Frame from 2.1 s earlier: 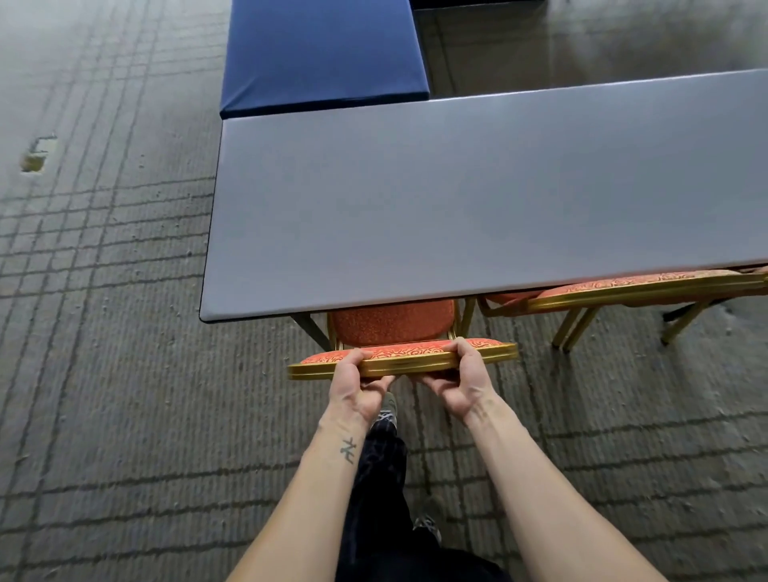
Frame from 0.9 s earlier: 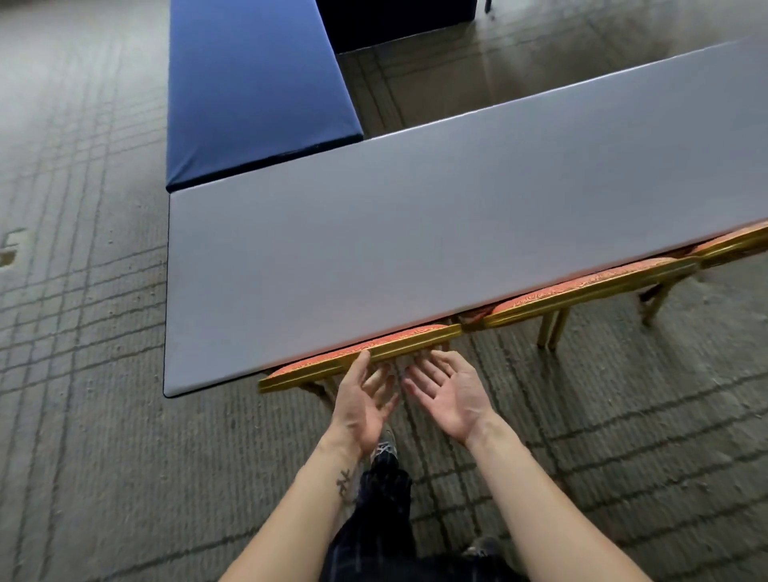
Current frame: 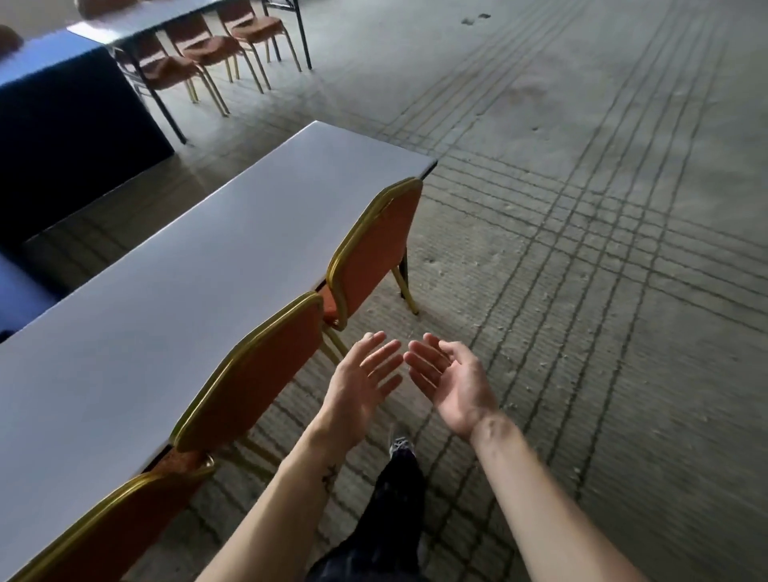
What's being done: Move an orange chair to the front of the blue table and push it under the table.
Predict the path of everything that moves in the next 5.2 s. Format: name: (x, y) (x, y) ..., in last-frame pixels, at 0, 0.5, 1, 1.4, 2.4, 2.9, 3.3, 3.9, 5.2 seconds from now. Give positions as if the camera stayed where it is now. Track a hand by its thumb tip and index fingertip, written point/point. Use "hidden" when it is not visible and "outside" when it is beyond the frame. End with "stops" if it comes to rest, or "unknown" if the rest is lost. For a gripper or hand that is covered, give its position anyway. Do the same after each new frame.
left hand: (375, 336)/(391, 338) (509, 153)/(519, 162) (566, 84)/(571, 85) (543, 49)/(549, 50) outside outside outside outside outside
right hand: (437, 345)/(421, 340) (554, 174)/(544, 169) (609, 90)/(601, 85) (581, 51)/(574, 48) outside outside outside outside outside

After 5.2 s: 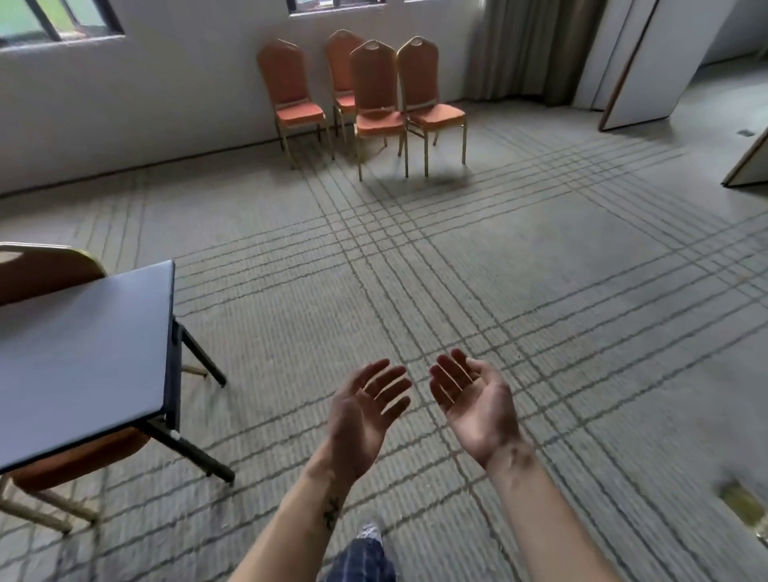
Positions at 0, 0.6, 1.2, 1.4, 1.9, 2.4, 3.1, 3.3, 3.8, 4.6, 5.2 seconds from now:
left hand: (373, 371)/(392, 369) (377, 173)/(386, 178) (397, 101)/(404, 106) (395, 96)/(402, 97) (389, 59)/(394, 61) (368, 40)/(371, 47) (337, 36)/(339, 36) (337, 36)/(338, 36) (340, 36)/(342, 34) (354, 40)/(361, 36) (358, 42)/(368, 37)
right hand: (464, 361)/(451, 354) (415, 175)/(407, 173) (424, 101)/(419, 99) (422, 94)/(418, 92) (406, 59)/(402, 60) (381, 45)/(377, 46) (342, 36)/(340, 34) (340, 35)/(338, 34) (344, 36)/(348, 35) (352, 35)/(361, 35) (361, 40)/(369, 44)

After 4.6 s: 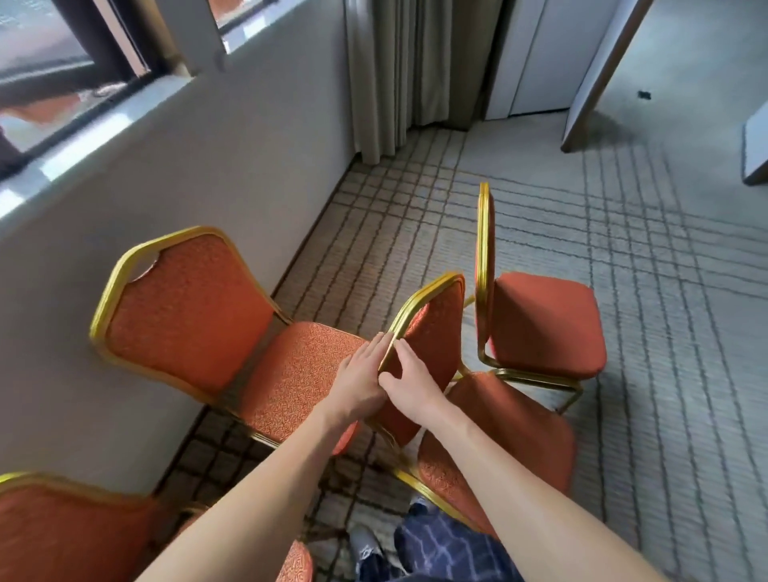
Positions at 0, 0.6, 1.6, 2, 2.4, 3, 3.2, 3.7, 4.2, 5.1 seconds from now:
orange chair with gold frame: (450, 390) (441, 389) (480, 432) (508, 458) (523, 477) (509, 500) (513, 497) (522, 500) (539, 549) outside
left hand: (394, 380)/(390, 331) (371, 346)/(400, 309) (456, 362)/(494, 358) (507, 418)/(554, 417) (623, 485)/(643, 487) (648, 520)/(663, 493) (645, 488)/(651, 466) (661, 471)/(648, 456) (736, 581)/(707, 539) outside
right hand: (382, 372)/(396, 335) (381, 336)/(407, 320) (456, 376)/(474, 376) (513, 432)/(541, 439) (595, 516)/(627, 539) (665, 552)/(710, 567) (678, 534)/(714, 547) (695, 499)/(710, 530) outside unknown

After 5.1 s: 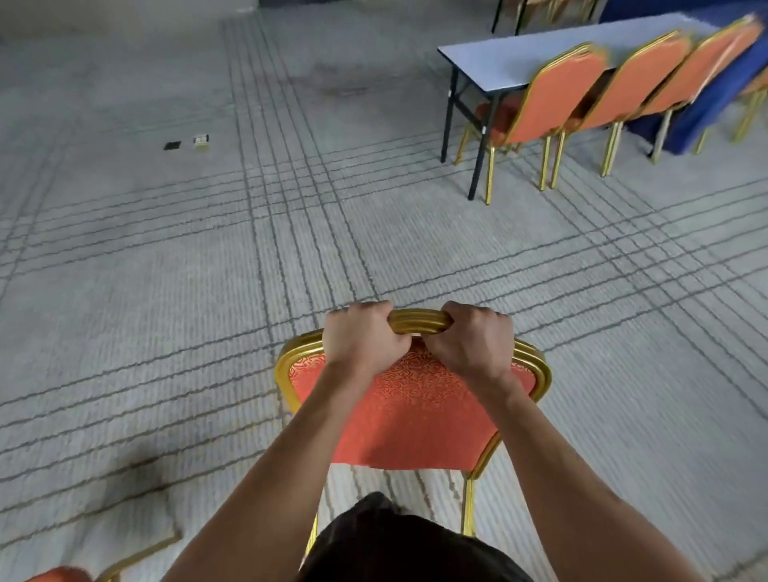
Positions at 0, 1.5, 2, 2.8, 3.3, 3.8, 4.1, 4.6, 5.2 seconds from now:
orange chair with gold frame: (412, 408) (665, 168) (743, 115) outside outside outside outside outside outside
left hand: (400, 334)/(383, 333) (679, 143)/(670, 131) (762, 98)/(749, 90) outside outside outside outside outside outside
right hand: (429, 320)/(450, 338) (703, 143)/(719, 148) outside outside outside outside outside outside outside

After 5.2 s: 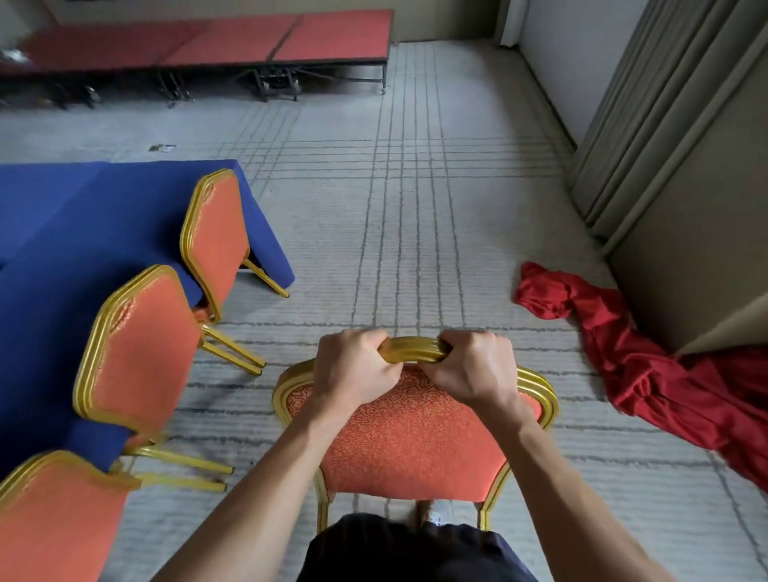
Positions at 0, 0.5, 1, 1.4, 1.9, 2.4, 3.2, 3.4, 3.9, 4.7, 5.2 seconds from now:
orange chair with gold frame: (414, 438) (385, 239) (363, 142) (351, 97) (303, 63) (261, 48) (177, 43) (153, 41) (95, 44) (11, 64) (6, 83)
left hand: (393, 359)/(371, 359) (369, 211)/(355, 205) (353, 120)/(341, 113) (333, 77)/(323, 79) (284, 46)/(279, 53) (239, 34)/(236, 38) (155, 43)/(152, 39) (131, 39)/(128, 38) (74, 45)/(72, 41) outside (6, 85)/(9, 80)
right hand: (417, 350)/(456, 361) (388, 196)/(410, 199) (366, 116)/(381, 112) (342, 72)/(353, 75) (294, 47)/(304, 44) (247, 34)/(256, 33) (156, 31)/(163, 37) (133, 34)/(139, 35) (75, 46)/(77, 37) outside outside

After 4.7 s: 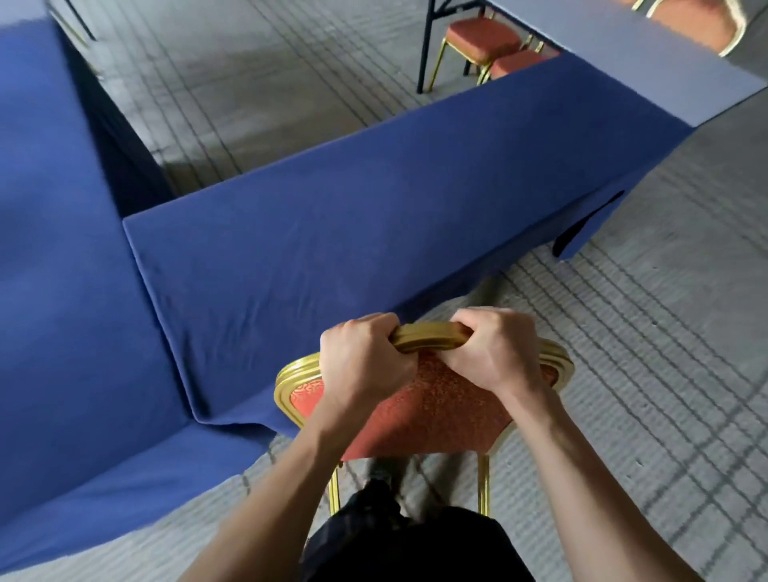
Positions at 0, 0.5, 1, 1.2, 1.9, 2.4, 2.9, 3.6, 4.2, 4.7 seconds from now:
orange chair with gold frame: (420, 408) (427, 370) (446, 436) (462, 479) (485, 553) (480, 526) (467, 489) (411, 373) (375, 329) (379, 334)
left hand: (398, 349)/(377, 351) (401, 362)/(398, 375) (443, 461)/(435, 466) (483, 521)/(470, 506) outside/(460, 544) (456, 567)/outside (464, 513)/(459, 516) (387, 387)/(388, 385) (355, 340)/(356, 336) (355, 341)/(360, 343)
right hand: (433, 331)/(464, 340) (428, 342)/(446, 345) (463, 454)/(474, 440) (494, 519)/(496, 494) (537, 569)/(515, 535) (524, 492)/(511, 506) (505, 482)/(499, 479) (434, 359)/(427, 360) (394, 317)/(394, 317) (395, 315)/(388, 327)

